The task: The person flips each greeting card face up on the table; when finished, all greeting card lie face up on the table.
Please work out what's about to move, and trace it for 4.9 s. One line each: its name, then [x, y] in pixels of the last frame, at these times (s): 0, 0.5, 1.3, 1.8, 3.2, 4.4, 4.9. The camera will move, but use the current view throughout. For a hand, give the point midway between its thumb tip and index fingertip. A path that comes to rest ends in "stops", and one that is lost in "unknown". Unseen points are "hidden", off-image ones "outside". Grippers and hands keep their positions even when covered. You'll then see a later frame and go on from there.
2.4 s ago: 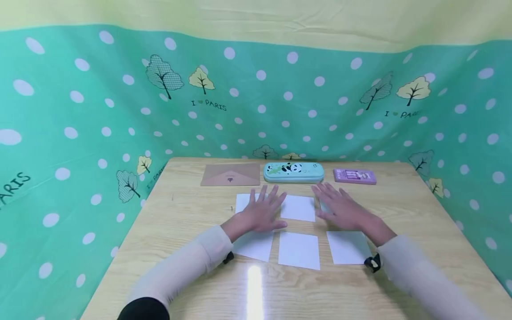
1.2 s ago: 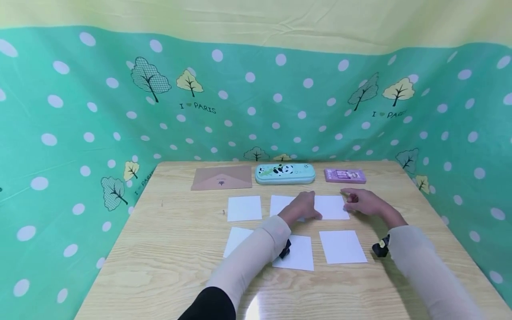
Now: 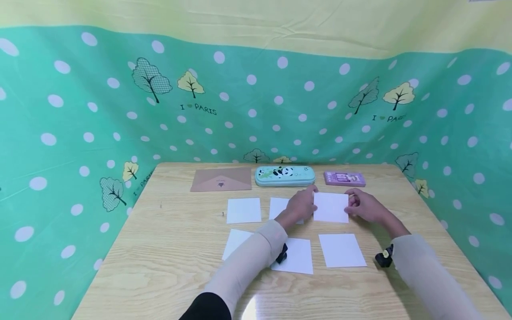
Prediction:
greeting card with red calligraphy: [342, 250] [342, 250] [342, 250] [342, 250] [344, 250] [343, 248] [345, 233]
left hand: [315, 199] [319, 201] [322, 207] [320, 211] [328, 251] [324, 246] [326, 234]
right hand: [344, 204] [352, 200] [344, 205] [344, 206] [351, 240] [355, 243] [362, 231]

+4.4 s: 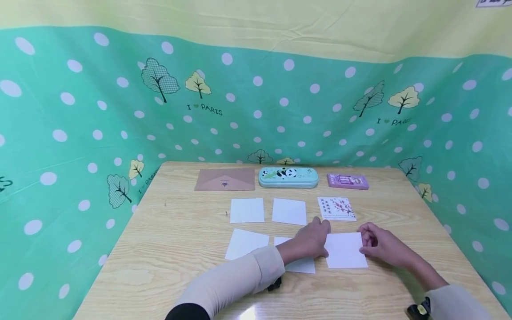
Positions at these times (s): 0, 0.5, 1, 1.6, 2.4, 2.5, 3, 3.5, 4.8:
greeting card with red calligraphy: [346, 250] [348, 234] [351, 231] [350, 241] [350, 242] [349, 241] [345, 242] stops
left hand: [327, 247] [330, 235] [336, 236] [337, 245] [334, 250] [334, 250] [315, 227] [278, 203] [275, 205]
right hand: [358, 245] [365, 233] [365, 231] [359, 238] [357, 240] [357, 239] [338, 220] [308, 207] [301, 206]

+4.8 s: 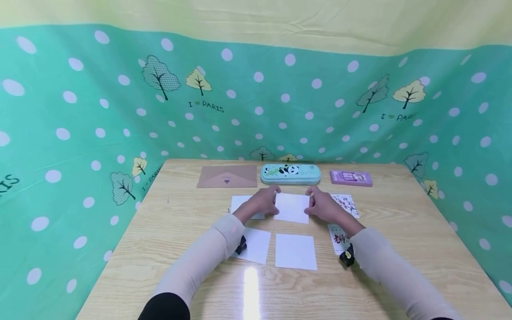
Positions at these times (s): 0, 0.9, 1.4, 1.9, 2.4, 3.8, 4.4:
greeting card with sunflowers: [292, 208] [296, 196] [299, 201] [298, 203] stops
left hand: [277, 202] [279, 193] [285, 200] [286, 204] [286, 206] [286, 239] [280, 248]
right hand: [303, 204] [311, 194] [309, 202] [307, 203] [307, 205] [310, 225] [307, 244]

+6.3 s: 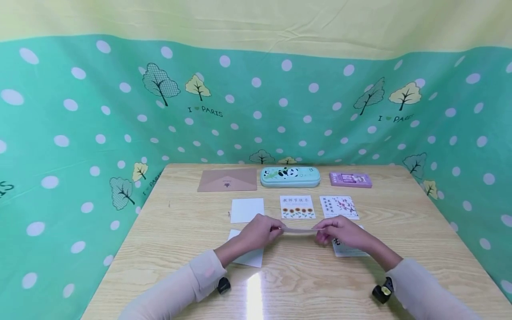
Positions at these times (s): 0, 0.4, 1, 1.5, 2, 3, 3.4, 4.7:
left hand: [282, 233] [284, 230] [290, 241] [290, 242] [287, 236] [231, 209] [231, 210] [232, 204]
right hand: [317, 232] [315, 235] [313, 240] [311, 242] [311, 233] [267, 209] [259, 206] [260, 204]

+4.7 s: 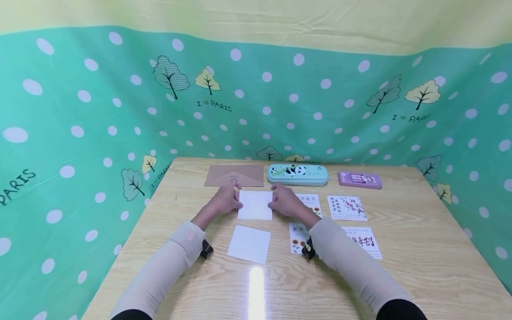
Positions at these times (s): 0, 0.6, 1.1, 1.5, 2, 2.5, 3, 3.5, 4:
greeting card with sunflowers: [255, 205] [258, 194] [263, 194] [266, 199] [266, 201] stops
left hand: [238, 199] [239, 194] [245, 195] [252, 200] [253, 203] [253, 205] [250, 204] [243, 214] [237, 231]
right hand: [267, 201] [272, 194] [276, 194] [275, 200] [273, 202] [273, 204] [273, 204] [269, 217] [263, 238]

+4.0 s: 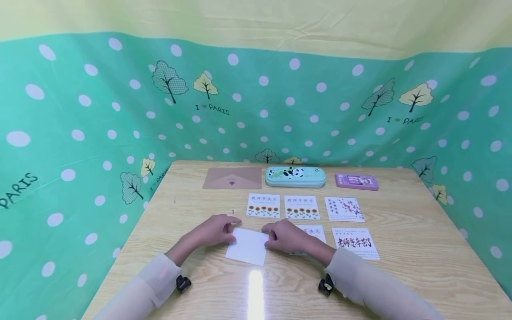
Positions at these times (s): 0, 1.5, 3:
greeting card with pink flowers: [248, 246] [249, 241] [261, 235]
left hand: [235, 233] [233, 235] [246, 237]

